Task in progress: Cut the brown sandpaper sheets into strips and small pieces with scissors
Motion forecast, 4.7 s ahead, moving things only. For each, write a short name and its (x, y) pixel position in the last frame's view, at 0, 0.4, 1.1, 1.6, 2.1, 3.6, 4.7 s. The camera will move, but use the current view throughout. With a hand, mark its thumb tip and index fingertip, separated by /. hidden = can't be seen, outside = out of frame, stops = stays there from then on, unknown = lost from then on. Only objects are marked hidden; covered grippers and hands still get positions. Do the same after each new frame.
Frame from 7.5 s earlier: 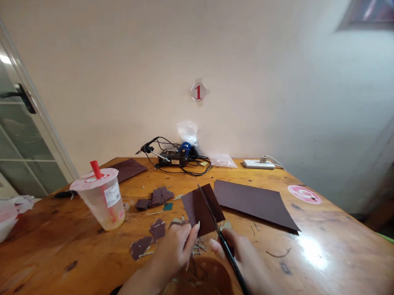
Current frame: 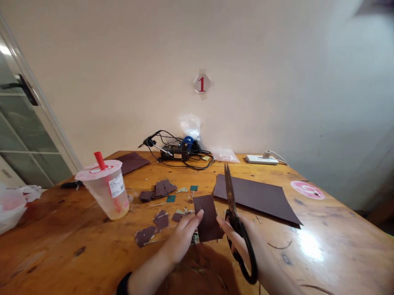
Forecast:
large black-handled scissors: (234, 219) (245, 212) (257, 209) (254, 210) (256, 209) (251, 212) (221, 228)
brown sandpaper piece: (207, 217) (212, 214) (220, 204) (218, 205) (220, 205) (217, 208) (186, 180)
brown sandpaper offcut: hidden hidden (212, 234) (211, 236) (204, 228) (180, 235) (180, 235)
left hand: (202, 211)/(206, 215) (206, 211)/(211, 220) (216, 242)/(224, 231) (217, 247)/(223, 232) (205, 225)/(207, 229) (193, 200)/(194, 216) (188, 198)/(187, 216)
right hand: (217, 215)/(225, 230) (222, 211)/(234, 220) (231, 205)/(242, 214) (229, 207)/(240, 216) (230, 206)/(241, 215) (226, 208)/(239, 217) (210, 258)/(213, 228)

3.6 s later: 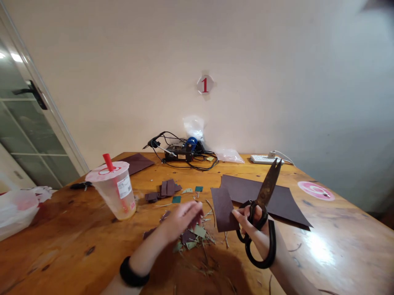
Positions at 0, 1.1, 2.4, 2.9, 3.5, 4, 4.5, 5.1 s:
large black-handled scissors: (260, 213) (228, 230) (227, 234) stops
brown sandpaper piece: (224, 209) (193, 181) (203, 188) (203, 189) (203, 189) (205, 191) (203, 192) (201, 192)
left hand: (200, 202)/(200, 217) (196, 199)/(195, 217) (203, 207)/(200, 231) (204, 208)/(201, 229) (206, 207)/(200, 226) (209, 209)/(203, 228) (208, 208)/(204, 228) (207, 207)/(203, 226)
right hand: (233, 210)/(247, 219) (219, 260)/(219, 229) (217, 253)/(213, 230) (218, 257)/(221, 231) (213, 251)/(211, 242) (218, 241)/(228, 261) (219, 241)/(233, 262) (216, 241)/(222, 255)

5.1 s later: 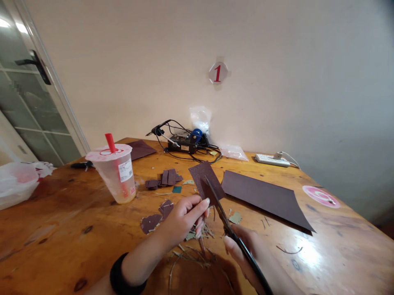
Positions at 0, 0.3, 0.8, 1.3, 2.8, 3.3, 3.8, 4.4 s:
brown sandpaper piece: (206, 183) (210, 186) (213, 191) (213, 189) (215, 197) (215, 194) (216, 196) (219, 202)
left hand: (211, 199)/(205, 217) (216, 203)/(207, 222) (221, 208)/(211, 227) (221, 207)/(212, 227) (225, 215)/(212, 235) (224, 212)/(211, 234) (225, 216)/(211, 237) (230, 222)/(215, 241)
right hand: (218, 235)/(221, 248) (222, 235)/(219, 244) (222, 231)/(232, 256) (222, 231)/(234, 252) (222, 228)/(223, 251) (222, 230)/(218, 244) (220, 235)/(217, 239) (224, 227)/(228, 251)

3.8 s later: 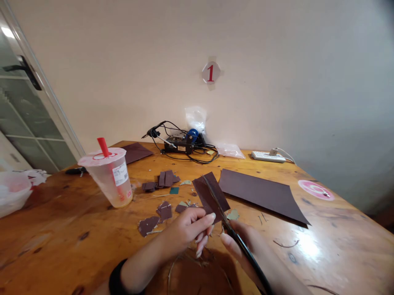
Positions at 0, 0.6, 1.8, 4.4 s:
large black-handled scissors: (227, 226) (231, 227) (226, 228) (227, 240)
brown sandpaper piece: (211, 195) (214, 201) (213, 201) (209, 222)
left hand: (220, 215)/(207, 237) (225, 220)/(211, 240) (223, 221)/(209, 241) (195, 210)/(212, 196)
right hand: (215, 234)/(214, 238) (220, 226)/(225, 249) (216, 231)/(218, 243) (228, 245)/(224, 237)

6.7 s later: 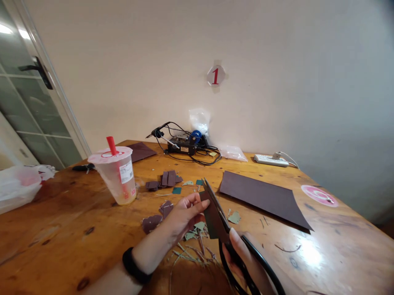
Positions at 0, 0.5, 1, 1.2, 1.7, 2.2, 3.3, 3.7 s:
large black-handled scissors: (229, 234) (256, 214) (242, 219) (241, 221) (242, 221) (239, 222) (244, 222) (244, 220)
left hand: (210, 202)/(201, 206) (211, 199)/(206, 206) (213, 201)/(210, 209) (214, 201)/(206, 211) (214, 201)/(207, 211) (214, 200)/(209, 210) (217, 204)/(217, 207) (222, 213)/(216, 209)
right hand: (225, 236)/(220, 229) (228, 208)/(236, 219) (218, 224)/(233, 229) (218, 227)/(232, 232) (218, 229)/(232, 232) (219, 223)/(231, 235) (223, 229)/(235, 233) (217, 228)/(233, 228)

